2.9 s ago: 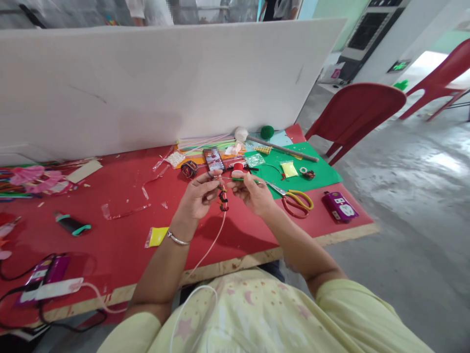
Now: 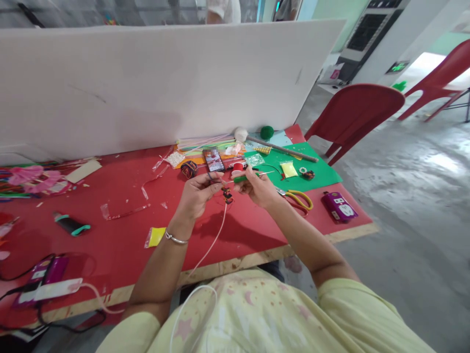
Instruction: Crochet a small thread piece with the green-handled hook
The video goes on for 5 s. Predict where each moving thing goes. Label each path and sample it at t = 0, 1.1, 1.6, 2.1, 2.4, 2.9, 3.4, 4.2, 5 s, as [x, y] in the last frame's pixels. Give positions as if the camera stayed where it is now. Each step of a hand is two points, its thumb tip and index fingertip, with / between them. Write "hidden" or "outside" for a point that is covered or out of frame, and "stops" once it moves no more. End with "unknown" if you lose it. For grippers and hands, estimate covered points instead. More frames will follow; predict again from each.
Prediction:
green-handled crochet hook: [245, 177] [239, 181] [239, 181] [236, 181] [236, 183] [240, 187] [242, 187] [237, 181] [249, 177]
small multicolored crochet piece: [227, 193] [218, 188] [216, 191] [216, 192] [217, 192] [218, 189] [221, 190] [213, 187] [213, 201]
left hand: [224, 186]/[221, 174] [215, 180]/[209, 172] [212, 180]/[206, 172] [213, 181]/[208, 173] [216, 182]/[212, 173] [217, 180]/[211, 170] [221, 179]/[213, 167] [213, 182]/[210, 168] [211, 190]/[216, 175]
right hand: [245, 166]/[232, 178] [232, 175]/[230, 177] [232, 174]/[231, 177] [229, 174]/[229, 177] [225, 179]/[223, 179] [223, 184]/[222, 177] [225, 184]/[223, 179] [223, 183]/[221, 173] [235, 186]/[229, 181]

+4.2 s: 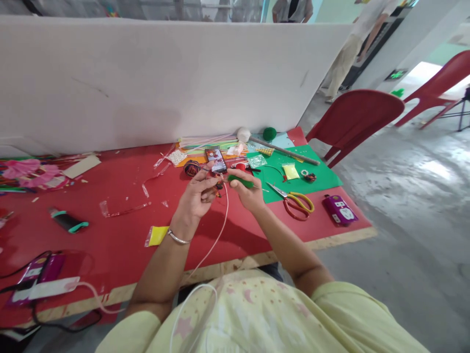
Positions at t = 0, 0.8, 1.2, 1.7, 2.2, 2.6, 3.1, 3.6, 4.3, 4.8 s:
green-handled crochet hook: [243, 181] [256, 178] [241, 190] [236, 187] [238, 184] [239, 178] [240, 178] [240, 178] [244, 181] [245, 182]
small multicolored crochet piece: [219, 187] [218, 201] [225, 185] [225, 192] [228, 189] [229, 194] [232, 193] [233, 193] [238, 195] [238, 195]
left hand: [219, 182]/[216, 168] [216, 190]/[222, 176] [227, 180]/[220, 165] [224, 181]/[216, 164] [217, 180]/[213, 164] [215, 184]/[215, 167] [221, 182]/[217, 166] [221, 187]/[220, 169] [219, 188]/[221, 174] [219, 188]/[221, 174]
right hand: [229, 183]/[227, 173] [242, 187]/[235, 182] [229, 187]/[223, 177] [233, 179]/[228, 190] [237, 181]/[229, 191] [242, 168]/[232, 181] [244, 166]/[235, 183] [241, 167]/[236, 181] [239, 173]/[238, 186] [240, 173]/[240, 188]

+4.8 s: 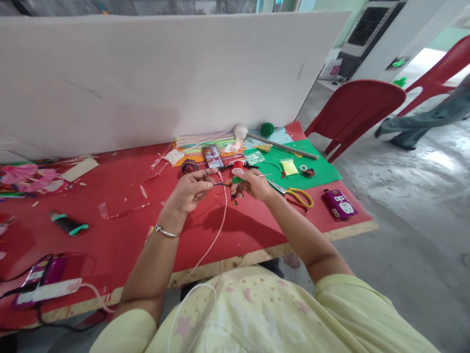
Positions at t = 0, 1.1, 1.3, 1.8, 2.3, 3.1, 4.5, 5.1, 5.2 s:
right hand: [235, 171]/[235, 185] [237, 170]/[238, 176] [237, 171]/[237, 176] [237, 171]/[237, 176] [237, 173]/[238, 177] [236, 174]/[239, 183] [241, 173]/[238, 181] stops

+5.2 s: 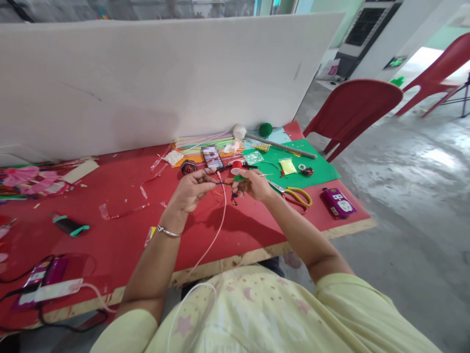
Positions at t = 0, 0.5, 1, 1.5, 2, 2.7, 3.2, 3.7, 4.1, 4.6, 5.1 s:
green-handled crochet hook: [242, 177] [242, 180] [241, 182] [242, 184] [241, 193] [237, 200] [239, 193] [230, 169] [223, 150] stops
small multicolored crochet piece: [234, 194] [235, 194] [236, 194] [236, 193] [231, 194] [227, 196] [228, 195] [220, 177] [206, 161] [202, 163] [201, 164]
left hand: [217, 186]/[216, 171] [216, 187]/[217, 173] [216, 187]/[216, 173] [214, 185]/[213, 173] [213, 183]/[210, 171] [214, 181]/[208, 170] [215, 179]/[210, 167] [207, 159]/[202, 150] [198, 153]/[194, 144] [195, 148]/[192, 142] [198, 152]/[191, 142]
right hand: [237, 171]/[237, 178] [236, 174]/[236, 183] [236, 174]/[236, 190] [235, 177]/[233, 192] [229, 188]/[232, 198] [225, 191]/[225, 197] [229, 186]/[226, 192] [223, 161]/[217, 173] [220, 138]/[213, 154] stops

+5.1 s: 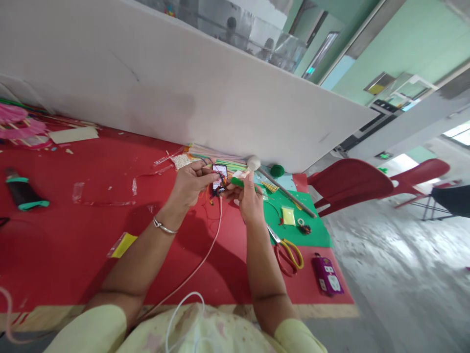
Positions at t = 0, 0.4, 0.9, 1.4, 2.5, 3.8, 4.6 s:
green-handled crochet hook: [243, 184] [234, 191] [236, 191] [245, 197] [243, 187] [244, 191] [252, 197]
small multicolored crochet piece: [218, 190] [219, 190] [218, 194] [216, 194] [222, 192] [219, 202] [217, 199]
left hand: [221, 178]/[216, 162] [225, 177]/[218, 163] [220, 183]/[221, 172] [217, 182]/[217, 173] [224, 183]/[221, 170] [223, 184]/[224, 174] [220, 184]/[219, 179]
right hand: [251, 172]/[230, 185] [228, 191]/[222, 190] [235, 204]/[223, 188] [233, 205]/[228, 190] [247, 179]/[230, 190] [244, 202]/[233, 190] [241, 204]/[235, 193]

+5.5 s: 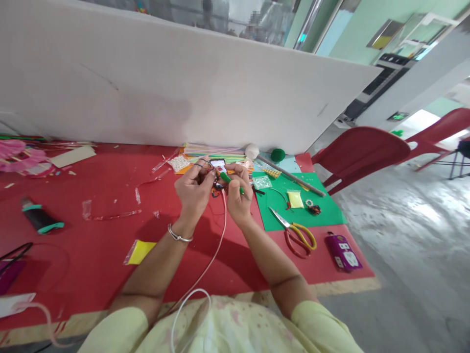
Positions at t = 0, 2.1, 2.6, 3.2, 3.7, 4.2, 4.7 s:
green-handled crochet hook: hidden [238, 180] [240, 183] [251, 187] [248, 183] [247, 181] [237, 180]
small multicolored crochet piece: [217, 183] [221, 195] [223, 184] [217, 197] [220, 199] [222, 199] [218, 201]
left hand: [216, 170]/[212, 162] [222, 178]/[220, 167] [221, 178]/[220, 168] [210, 187]/[218, 177] [210, 189]/[218, 180] [215, 186]/[222, 175] [218, 185]/[220, 176]

